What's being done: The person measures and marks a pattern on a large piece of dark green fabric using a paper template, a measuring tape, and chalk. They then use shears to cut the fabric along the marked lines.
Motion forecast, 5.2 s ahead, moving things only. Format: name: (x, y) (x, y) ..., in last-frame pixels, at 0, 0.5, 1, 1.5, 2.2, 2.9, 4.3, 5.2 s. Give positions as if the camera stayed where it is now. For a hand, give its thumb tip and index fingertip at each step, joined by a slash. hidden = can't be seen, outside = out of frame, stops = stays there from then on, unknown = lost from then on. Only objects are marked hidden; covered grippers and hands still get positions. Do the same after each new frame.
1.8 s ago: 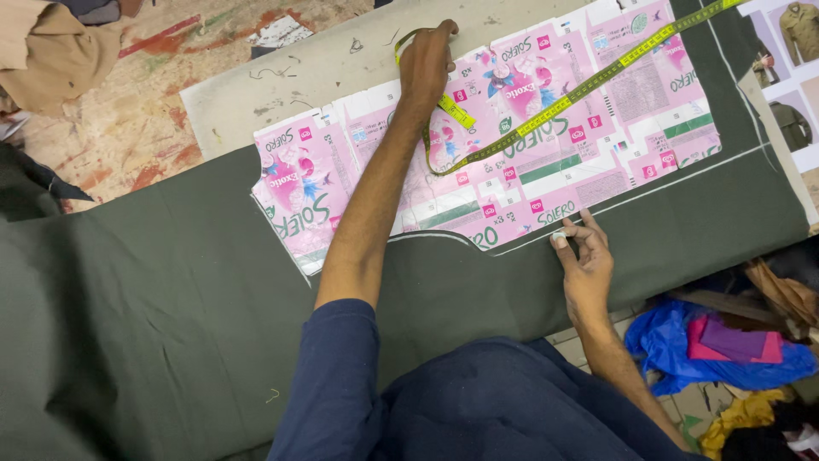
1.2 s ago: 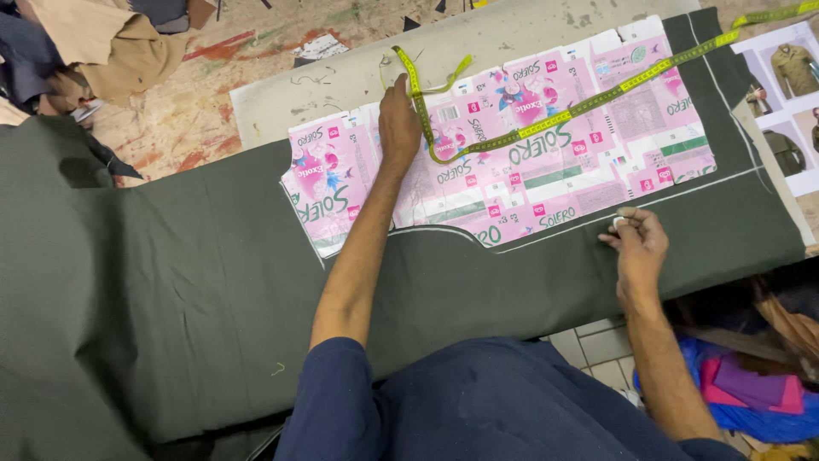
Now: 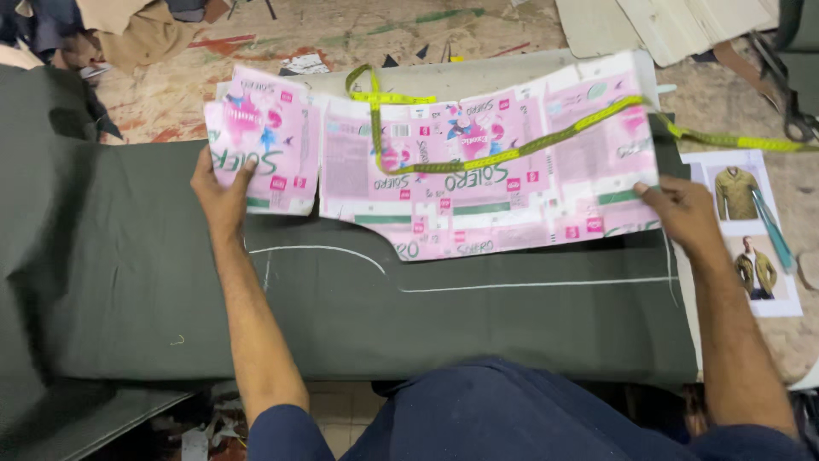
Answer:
pink printed cardboard template: (433, 164) (475, 91) (434, 106) stops
yellow measuring tape: (563, 134) (545, 78) (540, 162) (559, 369) (521, 398) (478, 410) (445, 388) (444, 384)
left hand: (252, 164)/(230, 143) (348, 121)/(338, 85) (409, 217)/(422, 190) (358, 376)/(361, 368) (324, 408)/(331, 412) (319, 312)/(325, 307) (357, 202)/(351, 180) (350, 219)/(350, 206)
right hand: (640, 189)/(641, 192) (485, 119)/(488, 87) (478, 229)/(485, 221) (660, 381)/(670, 348) (365, 445)/(377, 438) (360, 419)/(367, 414) (344, 365)/(346, 380) (350, 362)/(350, 377)

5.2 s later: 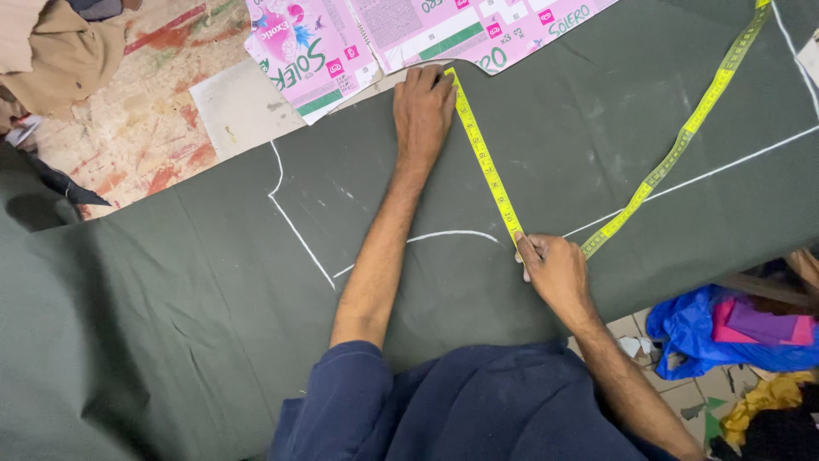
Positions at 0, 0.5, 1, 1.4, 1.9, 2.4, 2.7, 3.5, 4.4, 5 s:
yellow measuring tape: (621, 218) (615, 221) (609, 219) (616, 215) (619, 215) (622, 214) (625, 219) (617, 233) (613, 234) (629, 215)
small white chalk piece: hidden hidden hidden hidden hidden hidden (542, 239) (502, 233) (494, 241) (560, 239)
left hand: (454, 91)/(449, 75) (459, 108)/(448, 81) (477, 125)/(444, 76) (478, 124)/(449, 74) (478, 127)/(446, 76) (489, 174)/(470, 139) (506, 231)/(487, 152) (507, 224)/(488, 154) (513, 215)/(486, 152) (511, 211)/(490, 155)
right hand: (520, 237)/(520, 258) (520, 237)/(521, 259) (522, 242)/(522, 261) (520, 248)/(527, 268) (515, 252)/(532, 265) (511, 255)/(533, 261) (544, 245)/(552, 243) (530, 240)/(503, 235) (511, 247)/(495, 240) (563, 247)/(560, 236)

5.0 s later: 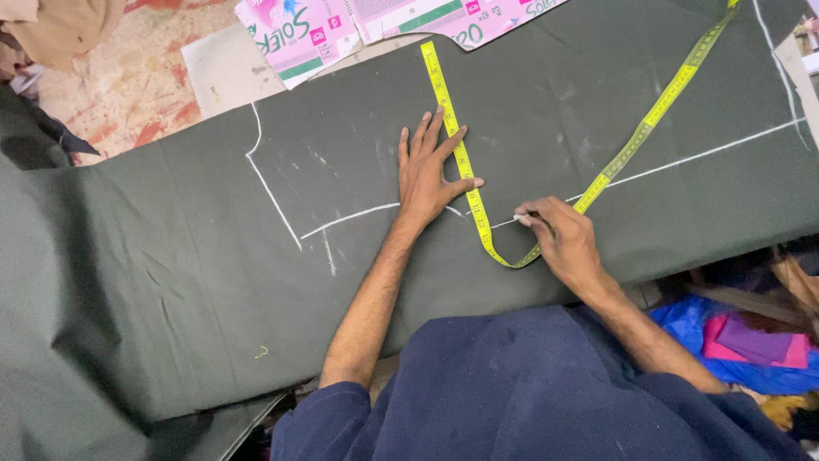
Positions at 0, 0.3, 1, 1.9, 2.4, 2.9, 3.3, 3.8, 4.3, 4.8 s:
pink printed cardboard template: (390, 18) (390, 18) (390, 18) (390, 18) (390, 18) (390, 18) (390, 18) outside outside (532, 72)
yellow measuring tape: (589, 196) (589, 202) (595, 196) (607, 200) (735, 76) outside outside outside stops
small white chalk piece: (521, 215) (489, 206) (520, 224) (510, 260) (714, 85) outside outside outside (663, 25) (640, 66)
left hand: (481, 188)/(464, 132) (484, 188)/(466, 132) (483, 189)/(465, 132) (477, 169)/(463, 132) (450, 161)/(434, 128) (632, 192)/(582, 161) (793, 177)/(771, 141) (471, 57)/(443, 78) (422, 61)/(420, 64) (438, 198)/(427, 204)
right hand: (524, 223)/(521, 212) (501, 210)/(491, 200) (526, 231)/(522, 218) (521, 261)/(507, 254) (726, 79)/(718, 75) outside outside unknown

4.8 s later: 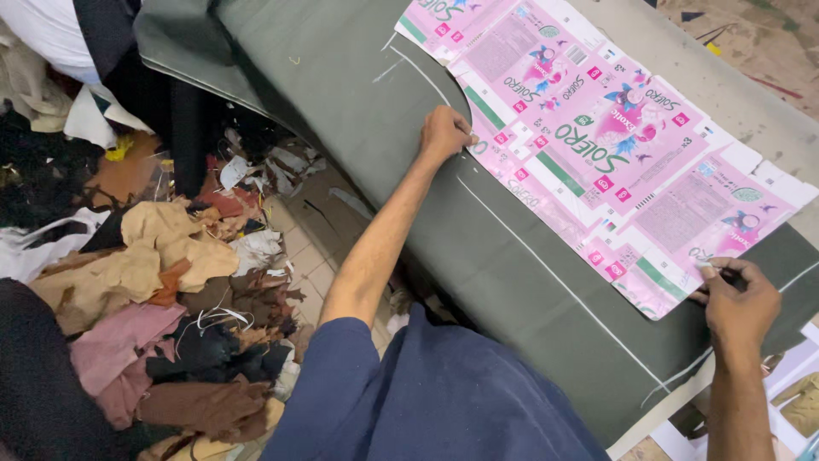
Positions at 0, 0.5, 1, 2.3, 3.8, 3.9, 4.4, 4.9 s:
pink printed cardboard template: (595, 128) (585, 128) (576, 133) (572, 138) (571, 140) (575, 148) (567, 175) (567, 175)
small white chalk piece: (704, 264) (697, 268) (690, 263) (687, 260) (679, 250) (597, 239) (464, 166) (531, 219)
left hand: (475, 142)/(466, 136) (470, 147)/(465, 139) (469, 149)/(465, 140) (468, 150)/(463, 141) (471, 153)/(468, 134) (472, 157)/(473, 139) (470, 151)/(467, 134) (480, 157)/(481, 146)
right hand: (706, 267)/(708, 267) (699, 267)/(703, 263) (693, 265)/(697, 260) (688, 260)/(691, 255) (670, 249)/(676, 244) (599, 238)/(604, 230) (462, 170)/(466, 161) (537, 225)/(534, 216)

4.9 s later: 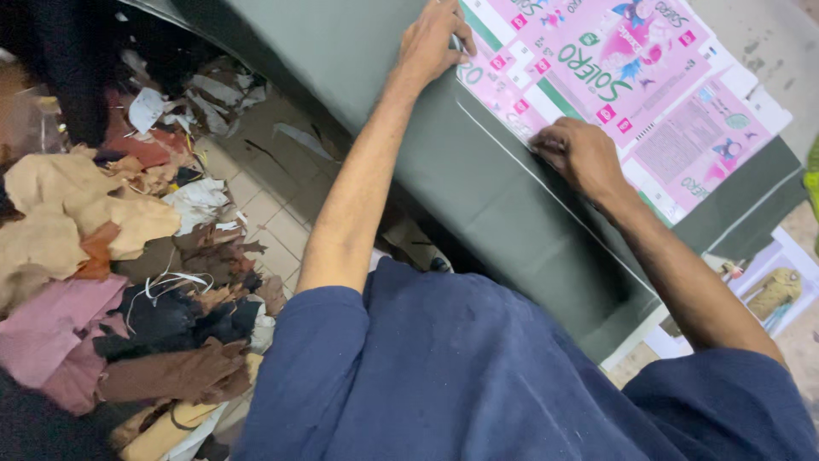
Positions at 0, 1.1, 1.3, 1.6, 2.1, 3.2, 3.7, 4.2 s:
pink printed cardboard template: (601, 70) (601, 70) (601, 70) (601, 70) (601, 70) (601, 70) (596, 40) (594, 18)
small white chalk piece: (532, 145) (590, 222) (595, 229) (663, 285) (652, 265) (665, 243) hidden hidden
left hand: (466, 66)/(467, 51) (608, 197)/(615, 155) (602, 210)/(620, 155) (600, 212)/(620, 157) (606, 210)/(624, 156) (557, 100)/(567, 66) outside outside
right hand: (538, 151)/(536, 141) (594, 227)/(598, 216) (597, 236)/(600, 227) (666, 291)/(668, 280) (657, 267)/(666, 257) (666, 251)/(668, 246) (676, 225)/(676, 223) unknown

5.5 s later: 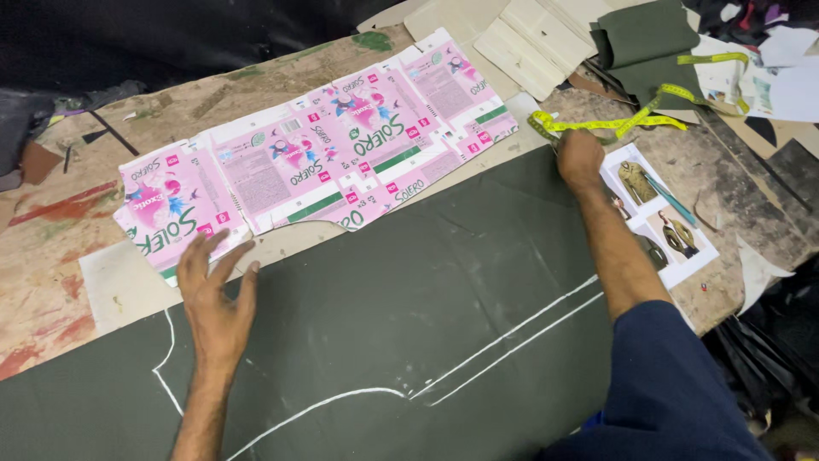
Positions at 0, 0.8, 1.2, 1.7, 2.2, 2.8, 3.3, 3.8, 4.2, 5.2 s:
yellow measuring tape: (627, 123) (383, 426) (414, 402) (388, 373) (372, 421) (284, 438) (275, 433) (279, 430) (278, 439) (276, 440)
left hand: (254, 266)/(240, 238) outside outside outside/(329, 454) (241, 370)/(257, 363) (185, 312)/(176, 304) (189, 301)/(185, 295) (181, 294)/(181, 291) (181, 296)/(184, 286) (187, 300)/(182, 296)
right hand: (552, 139)/(566, 136) (485, 353)/(496, 343) (467, 285)/(469, 261) (275, 273)/(276, 252) outside (232, 446)/(233, 435) outside/(220, 448) outside/(227, 444) outside/(229, 449) outside/(224, 454)

